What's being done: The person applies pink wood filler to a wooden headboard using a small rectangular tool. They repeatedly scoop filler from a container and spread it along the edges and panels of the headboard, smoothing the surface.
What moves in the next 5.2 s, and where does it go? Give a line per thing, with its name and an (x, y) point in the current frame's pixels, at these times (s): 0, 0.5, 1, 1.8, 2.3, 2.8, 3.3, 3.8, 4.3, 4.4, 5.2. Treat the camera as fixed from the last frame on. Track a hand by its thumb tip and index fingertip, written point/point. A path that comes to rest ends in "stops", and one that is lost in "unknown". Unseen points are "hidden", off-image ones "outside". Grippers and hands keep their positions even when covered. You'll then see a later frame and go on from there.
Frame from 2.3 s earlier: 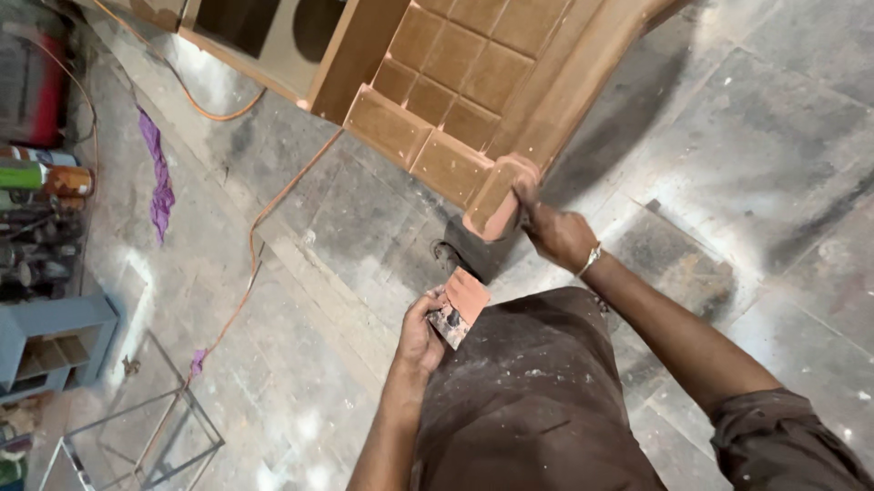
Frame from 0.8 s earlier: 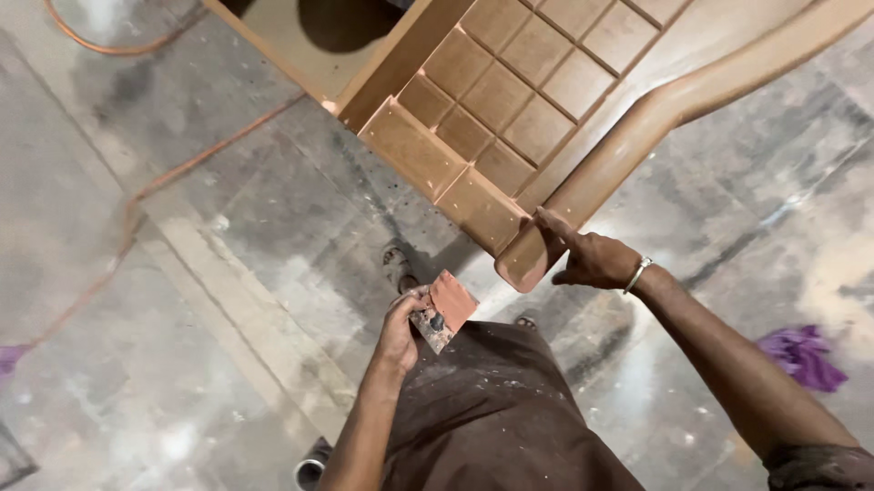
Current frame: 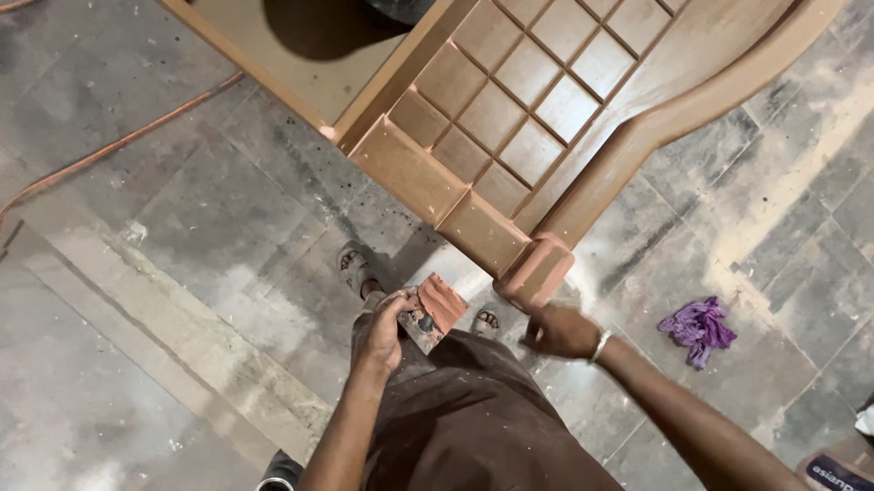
rectangular metal putty scraper: (432, 312) (441, 324) (444, 336) (496, 378) (447, 341) (364, 285) (361, 254) (356, 248) (359, 265) (361, 269) (398, 296)
left hand: (405, 298)/(411, 289) (411, 307)/(419, 301) (419, 322)/(431, 314) (476, 351)/(486, 343) (428, 312)/(439, 306) (330, 271)/(341, 264) (333, 241)/(347, 237) (328, 233)/(342, 229) (330, 248)/(342, 246) (336, 251)/(346, 251) (383, 263)/(393, 267)
right hand: (533, 339)/(513, 299) (531, 322)/(514, 279) (512, 356)/(491, 306) (566, 412)/(537, 379) (496, 358)/(453, 337) (397, 186)/(393, 168) (395, 186)/(375, 154) (408, 172)/(398, 125) (419, 191)/(400, 168) (443, 210)/(443, 181) (445, 310)/(407, 283)

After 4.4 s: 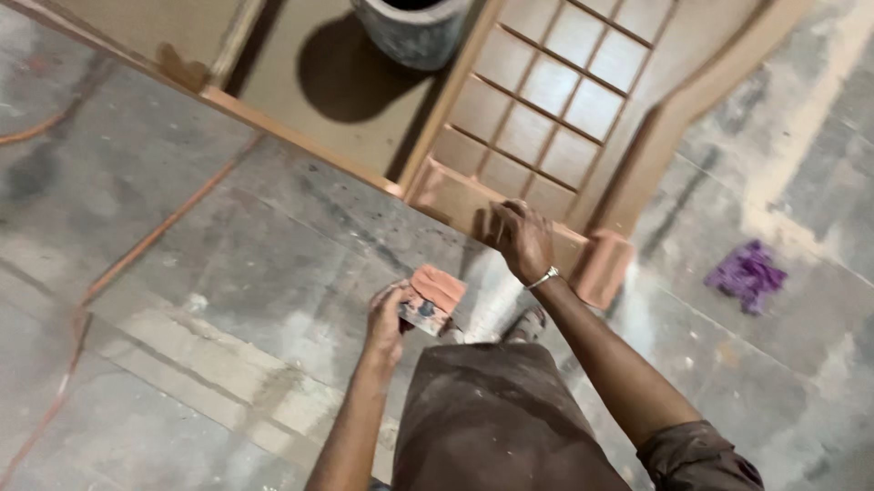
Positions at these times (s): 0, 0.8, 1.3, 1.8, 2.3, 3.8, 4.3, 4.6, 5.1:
rectangular metal putty scraper: (432, 299) (470, 317) (455, 311) (452, 318) (454, 323) (475, 331) (524, 349) (539, 354) (483, 336)
left hand: (405, 287)/(414, 285) (450, 289)/(459, 290) (430, 298)/(439, 297) (428, 299)/(439, 300) (429, 302)/(440, 300) (455, 312)/(465, 308) (507, 322)/(519, 314) (530, 326)/(544, 325) (490, 306)/(499, 313)
right hand: (497, 228)/(491, 202) (522, 321)/(482, 304) (509, 256)/(490, 230) (514, 242)/(502, 216) (509, 230)/(504, 199) (527, 306)/(499, 281) (574, 398)/(566, 326) (618, 367)/(599, 331) (541, 317)/(552, 287)

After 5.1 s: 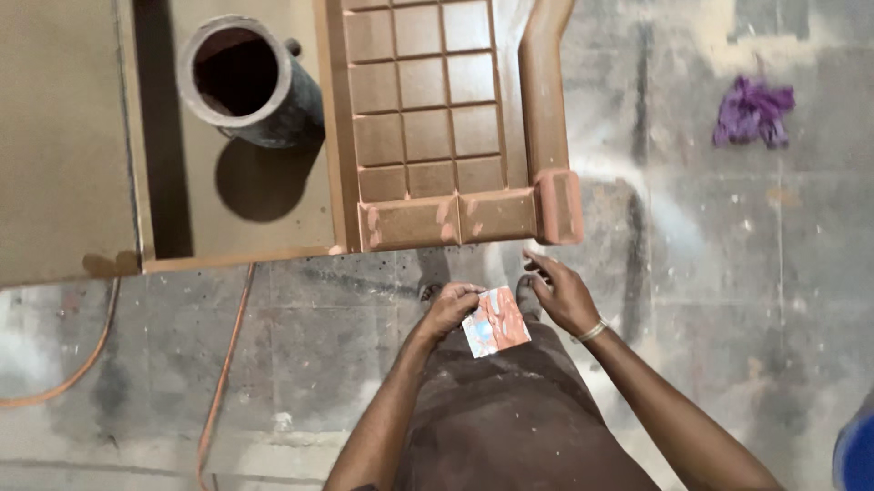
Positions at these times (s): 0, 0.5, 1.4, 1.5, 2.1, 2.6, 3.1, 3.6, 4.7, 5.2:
rectangular metal putty scraper: (494, 322) (458, 316) (454, 308) (456, 314) (461, 324) (436, 311) (409, 331) (402, 338) (356, 350) (354, 350)
left hand: (485, 293)/(498, 293) (448, 291)/(462, 293) (437, 288)/(454, 284) (442, 289)/(458, 285) (444, 302)/(456, 301) (419, 295)/(433, 286) (396, 310)/(410, 303) (388, 317)/(402, 310) (340, 333)/(352, 324) (339, 332)/(351, 323)
right hand: (530, 277)/(524, 246) (502, 269)/(511, 218) (490, 298)/(478, 251) (495, 323)/(475, 276) (491, 381)/(469, 334) (470, 260)/(534, 236) (482, 253)/(505, 237) (495, 252)/(515, 240) (398, 273)/(399, 254) (400, 277)/(404, 267)

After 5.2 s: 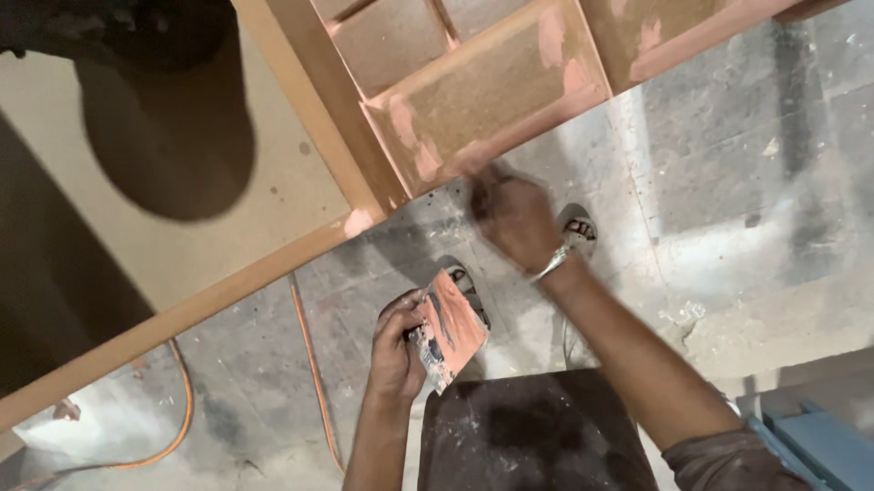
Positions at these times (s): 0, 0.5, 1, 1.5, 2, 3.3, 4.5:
rectangular metal putty scraper: (448, 330) (434, 332) (527, 311) (532, 235) (539, 266) (533, 328) (647, 266)
left hand: (415, 315)/(427, 294) (401, 321)/(411, 298) (499, 280)/(513, 257) (492, 227)/(501, 202) (488, 241)/(505, 216) (495, 300)/(513, 287) (597, 238)/(618, 216)
right hand: (471, 201)/(471, 183) (461, 200)/(431, 157) (683, 294)/(587, 271) (709, 266)/(629, 243) (515, 116)/(520, 14) (542, 78)/outside (697, 203)/(641, 203)

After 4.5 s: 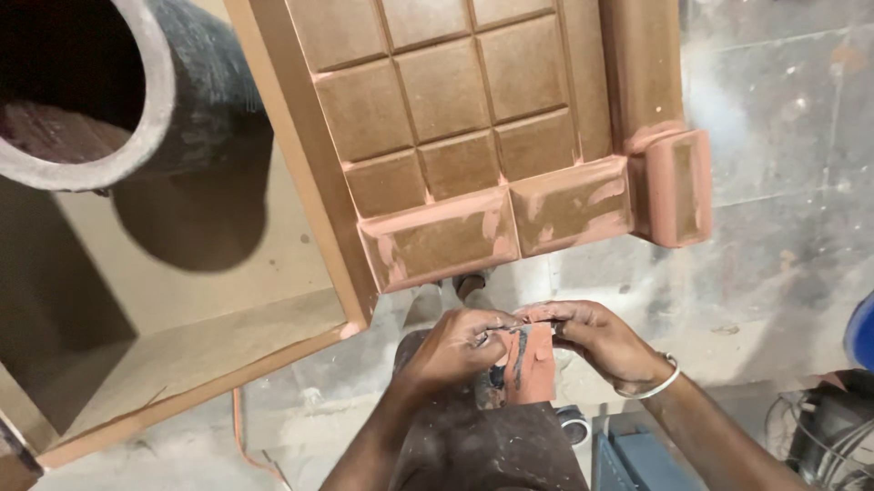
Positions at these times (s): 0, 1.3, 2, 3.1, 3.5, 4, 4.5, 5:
rectangular metal putty scraper: (519, 366) (487, 322) (485, 340) (493, 314) (486, 320) (499, 323) (562, 351) (633, 351)
left hand: (494, 342)/(510, 325) (453, 298)/(473, 285) (456, 313)/(475, 303) (467, 291)/(489, 275) (458, 287)/(480, 282) (469, 287)/(490, 281) (545, 303)/(573, 300) (611, 311)/(629, 319)
right hand: (556, 329)/(527, 316) (573, 229)/(597, 171) (581, 215)/(619, 157) (598, 252)/(573, 191) (591, 185)/(598, 140) (602, 293)/(586, 221) (670, 399)/(651, 325) (678, 423)/(643, 361)

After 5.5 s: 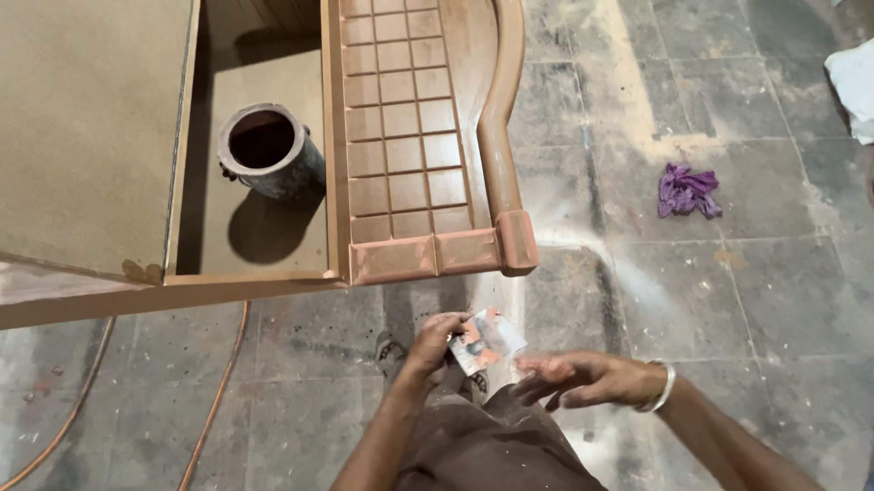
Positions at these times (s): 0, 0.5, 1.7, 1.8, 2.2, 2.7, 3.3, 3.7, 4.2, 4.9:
rectangular metal putty scraper: (485, 341) (521, 333) (536, 306) (525, 325) (541, 304) (555, 317) (543, 307) (528, 315) (521, 284) (522, 315)
left hand: (464, 324)/(477, 320) (503, 307)/(520, 300) (503, 312)/(500, 295) (492, 331)/(487, 314) (516, 315)/(513, 307) (540, 339)/(537, 330) (536, 330)/(526, 324) (523, 340)/(515, 334) (509, 308)/(497, 299) (519, 340)/(512, 334)
right hand: (558, 405)/(518, 359) (584, 344)/(545, 300) (573, 285)/(512, 277) (566, 288)/(511, 290) (562, 275)/(539, 304) (497, 256)/(484, 260) (497, 258)/(484, 272) (488, 249)/(487, 261) (506, 271)/(484, 318) (516, 277)/(520, 312)

